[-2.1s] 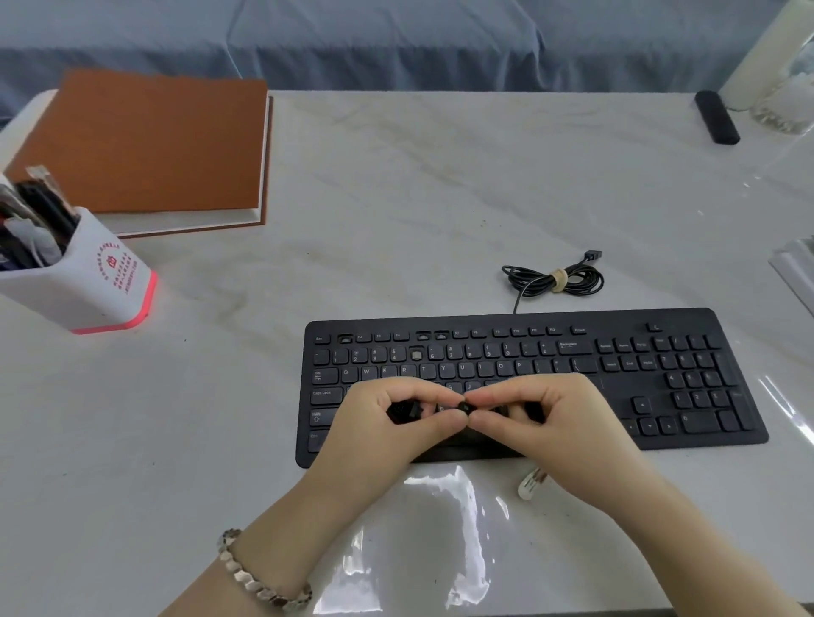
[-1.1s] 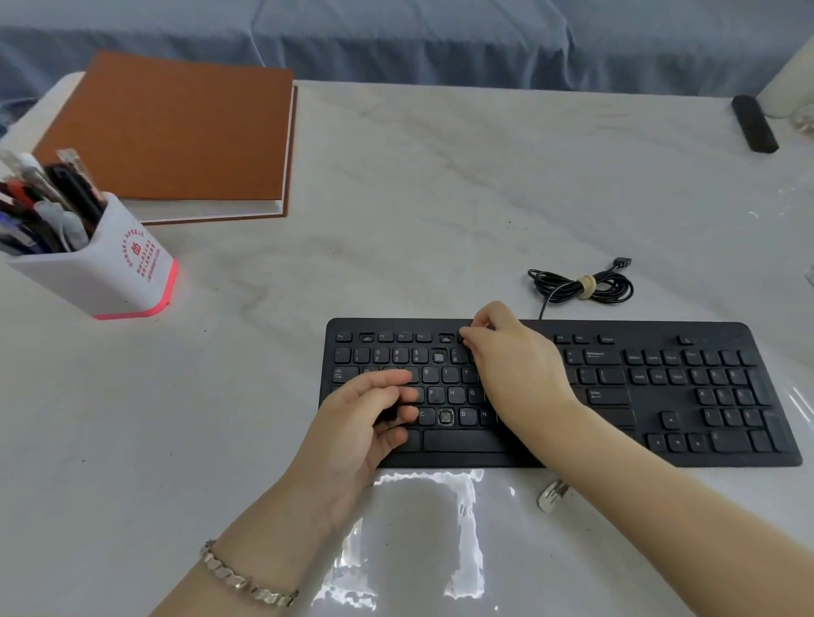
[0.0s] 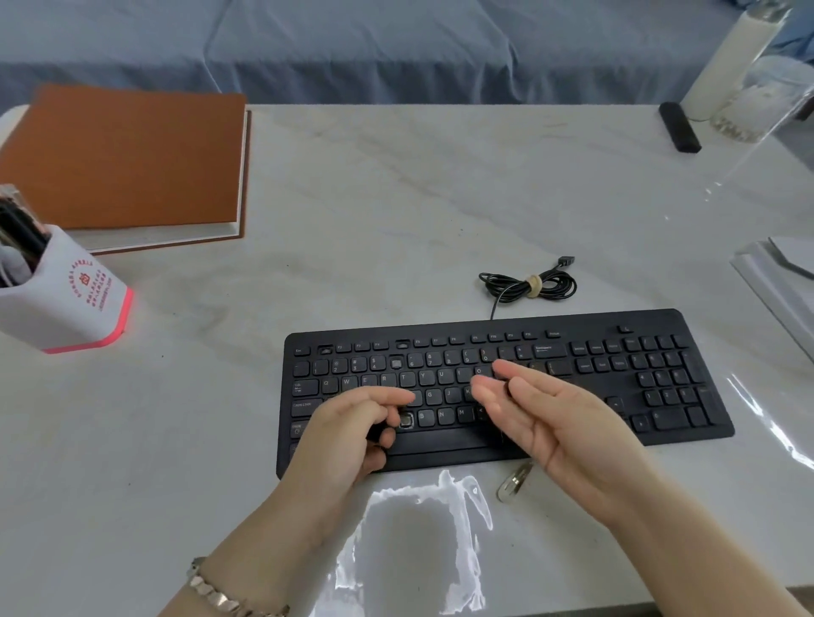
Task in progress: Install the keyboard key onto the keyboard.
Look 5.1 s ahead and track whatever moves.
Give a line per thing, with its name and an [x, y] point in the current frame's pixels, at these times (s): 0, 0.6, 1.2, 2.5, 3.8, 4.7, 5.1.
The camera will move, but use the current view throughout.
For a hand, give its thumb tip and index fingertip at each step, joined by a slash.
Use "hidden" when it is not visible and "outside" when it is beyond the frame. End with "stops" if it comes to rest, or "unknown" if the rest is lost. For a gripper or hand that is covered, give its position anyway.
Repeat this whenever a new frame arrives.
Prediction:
small black function keycap: hidden [506, 405] [514, 411] [488, 424] [321, 348] stops
handful of black keycaps: [378, 431] [419, 418] [430, 421] hidden [261, 399] [272, 398] [273, 398]
left hand: [380, 414]/[419, 401] [497, 409]/[503, 399] [493, 401]/[512, 417] [476, 412]/[480, 440] [261, 387]/[277, 363] [274, 384]/[286, 361] [273, 383]/[286, 359]
right hand: [503, 380]/[487, 362] [496, 419]/[500, 389] [484, 437]/[510, 374] [464, 448]/[468, 399] [325, 343]/[322, 336] [322, 342]/[316, 337] [319, 338]/[315, 332]

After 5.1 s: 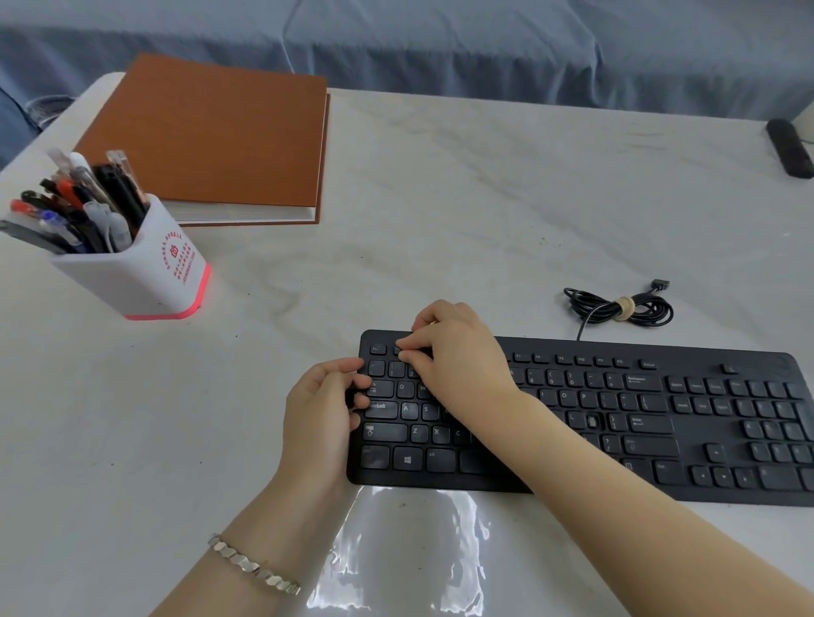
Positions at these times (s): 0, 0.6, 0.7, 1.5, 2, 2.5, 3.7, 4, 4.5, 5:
square black keycap: hidden hidden hidden hidden [453, 427] [512, 400] [508, 419] [485, 370] [475, 372] [477, 373]
handful of black keycaps: [350, 397] [354, 398] [353, 398] [370, 388] [457, 445] [456, 438] hidden hidden hidden hidden
left hand: [350, 381]/[367, 358] [352, 380]/[370, 359] [352, 381]/[371, 359] [364, 348]/[387, 354] [457, 405]/[492, 415] [480, 406]/[503, 403] [494, 409]/[502, 426] [445, 394]/[453, 373] [422, 385]/[448, 380] [425, 391]/[456, 368]
right hand: [396, 339]/[390, 331] [409, 376]/[404, 366] [411, 373]/[403, 355] [421, 375]/[410, 358] [461, 421]/[447, 426] [510, 409]/[511, 387] [505, 430]/[496, 407] [477, 365]/[472, 349] [468, 363]/[462, 349] [484, 385]/[472, 370]

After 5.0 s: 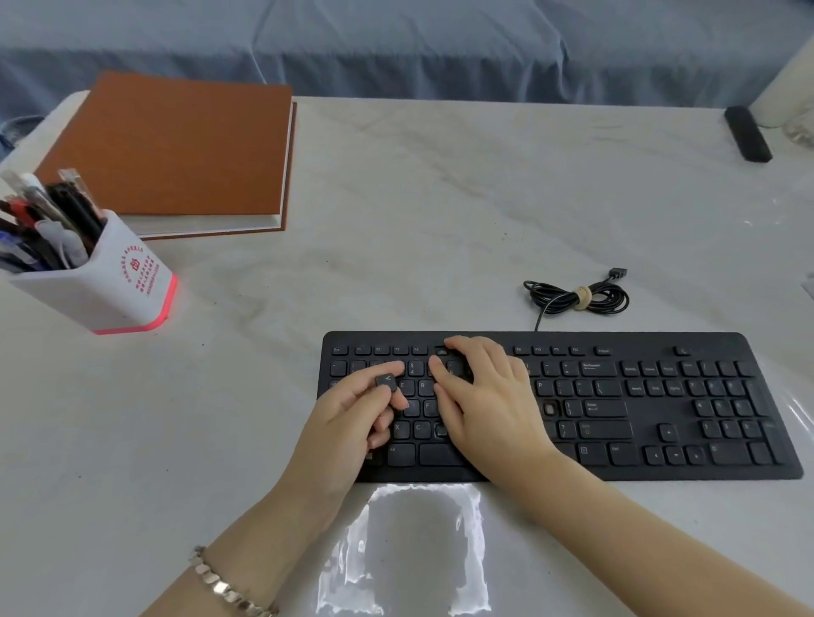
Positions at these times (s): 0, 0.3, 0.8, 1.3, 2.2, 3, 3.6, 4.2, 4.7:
square black keycap: [385, 383] [392, 392] [430, 430] [499, 428] [461, 428] hidden hidden [448, 431] [448, 431]
square black keycap: hidden hidden hidden hidden [372, 429] [379, 420] [396, 419] [428, 445] [501, 445]
handful of black keycaps: hidden hidden [383, 438] hidden hidden [357, 435] [373, 445] [388, 455] [434, 453]
left hand: [382, 388]/[410, 364] [390, 386]/[404, 377] [446, 438]/[449, 417] [369, 418]/[386, 396] [371, 425]/[388, 403] [379, 435]/[392, 399] [393, 430]/[406, 393] [445, 449]/[433, 440] [472, 454]/[493, 426]
right hand: [442, 379]/[434, 365] [443, 378]/[431, 366] [434, 428]/[431, 414] [482, 438]/[486, 414] [454, 435]/[447, 416] [452, 433]/[440, 417] [448, 441]/[442, 420] [438, 440]/[428, 452] [490, 454]/[489, 442]

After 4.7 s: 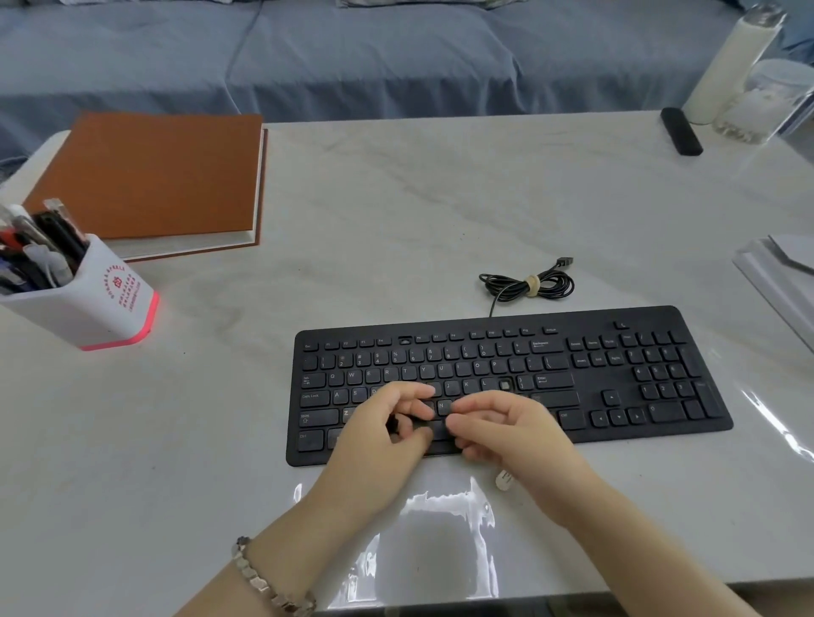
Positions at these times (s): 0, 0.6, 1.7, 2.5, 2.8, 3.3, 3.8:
square black keycap: [454, 416] [535, 380] [506, 382] [501, 383] [499, 383] hidden hidden
handful of black keycaps: [393, 426] [410, 421] hidden hidden hidden [405, 334] [404, 335]
left hand: [429, 426]/[443, 397] [422, 425]/[421, 395] [412, 419]/[415, 389] [411, 401]/[425, 391] [402, 366]/[409, 351] [410, 337]/[416, 328] [412, 335]/[415, 327]
right hand: [444, 424]/[443, 414] [536, 388]/[528, 374] [510, 388]/[503, 375] [513, 391]/[506, 383] [502, 336]/[506, 310] [502, 333]/[507, 320] [503, 333]/[507, 318]

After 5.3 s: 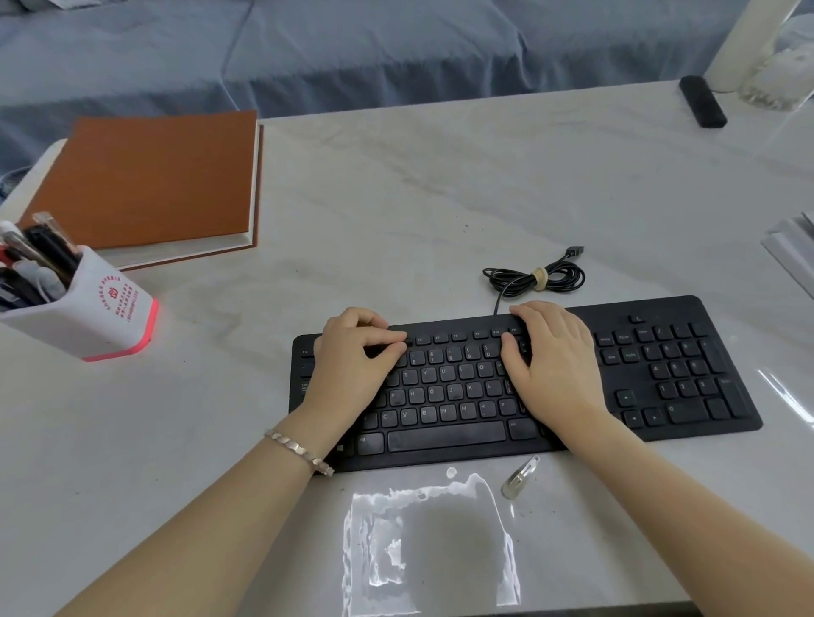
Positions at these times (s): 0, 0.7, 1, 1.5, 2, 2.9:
left hand: [406, 336]/[413, 331] [416, 341]/[414, 333] [415, 344]/[414, 335] [410, 335]/[413, 329] [408, 341]/[411, 335] [403, 344]/[405, 355]

